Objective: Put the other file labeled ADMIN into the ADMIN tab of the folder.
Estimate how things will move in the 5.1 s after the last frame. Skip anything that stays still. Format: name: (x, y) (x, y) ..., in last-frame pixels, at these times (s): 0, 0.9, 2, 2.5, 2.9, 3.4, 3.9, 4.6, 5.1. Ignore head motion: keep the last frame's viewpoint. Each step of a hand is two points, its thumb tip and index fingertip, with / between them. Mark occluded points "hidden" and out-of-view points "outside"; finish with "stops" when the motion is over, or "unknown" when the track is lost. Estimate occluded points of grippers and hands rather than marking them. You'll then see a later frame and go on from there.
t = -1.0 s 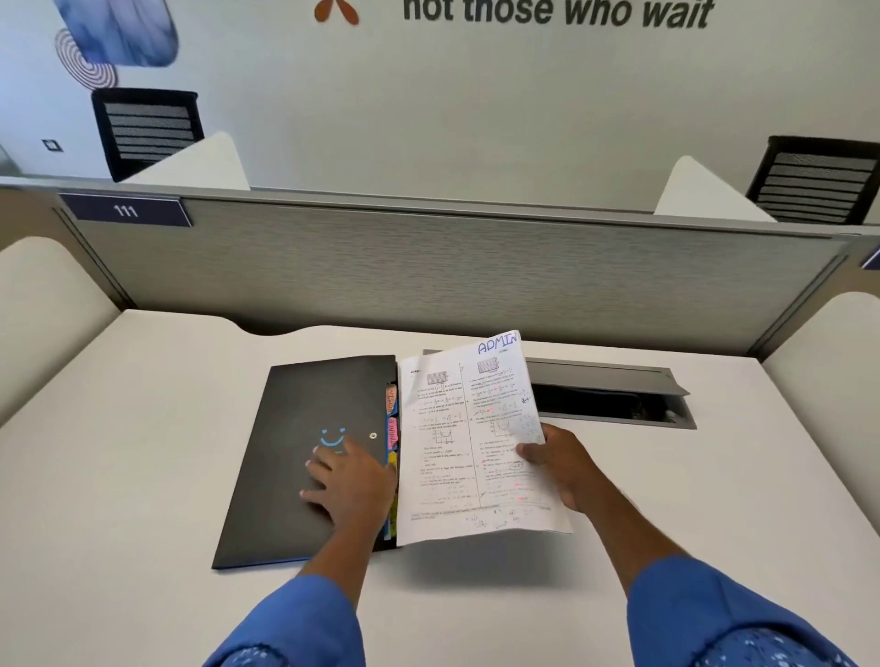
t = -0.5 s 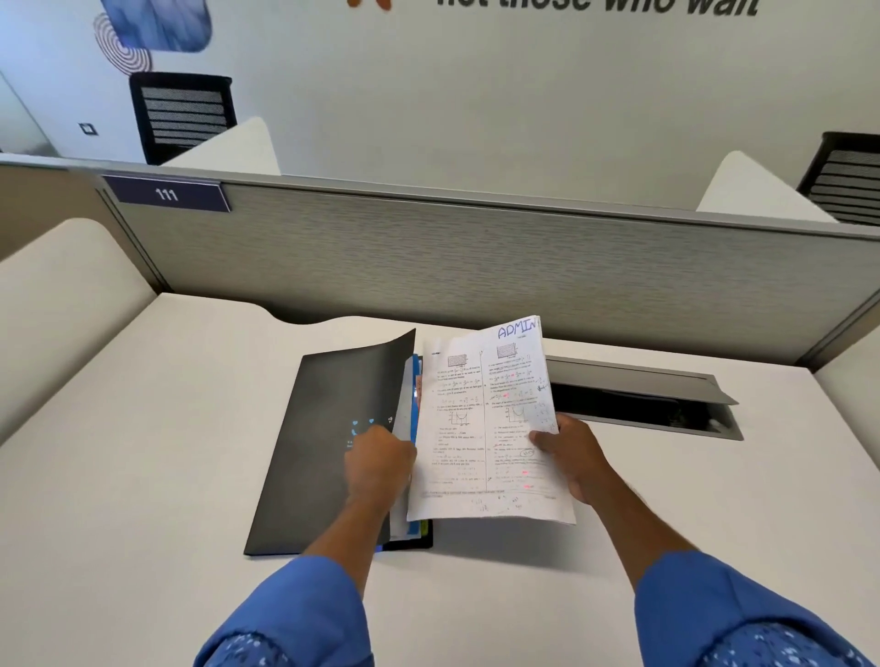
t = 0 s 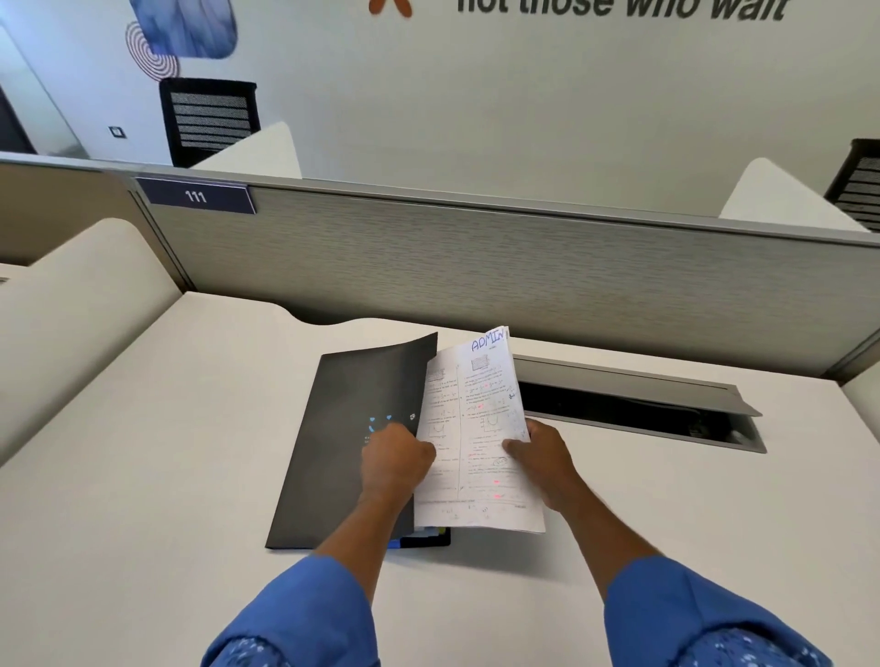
white printed paper labeled ADMIN: (467, 437) (450, 411) hidden hidden hidden hidden hidden hidden hidden
black smiley folder with colored tabs: (364, 440) (383, 440) (383, 439) (388, 441) (388, 441) (388, 441) (388, 441) (388, 441) (400, 472)
left hand: (412, 449)/(412, 456) (440, 437)/(431, 439) (452, 458)/(436, 454) (452, 477)/(433, 455) (450, 474)/(424, 440) (448, 476)/(424, 440) (449, 478)/(424, 443) (370, 430)/(333, 428) (355, 446)/(328, 445)
right hand: (508, 447)/(501, 430) (441, 431)/(440, 424) (490, 419)/(486, 424) (485, 415)/(479, 421) (438, 422)/(441, 422) (431, 438)/(440, 433) (431, 435)/(440, 433) (452, 420)/(456, 428) (467, 449)/(468, 459)

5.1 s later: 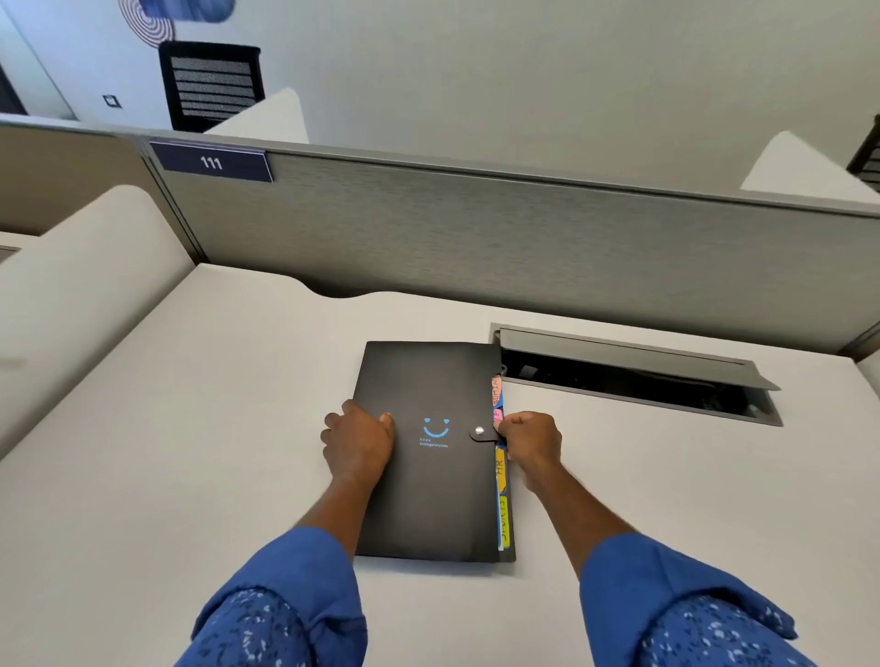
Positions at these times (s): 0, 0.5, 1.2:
black smiley folder with colored tabs: (430, 443) (531, 511) (650, 537)
left hand: (385, 416)/(357, 416) (472, 485)/(442, 477) (588, 510)/(554, 490)
right hand: (496, 422)/(496, 431) (604, 484)/(605, 504) (726, 525)/(732, 543)

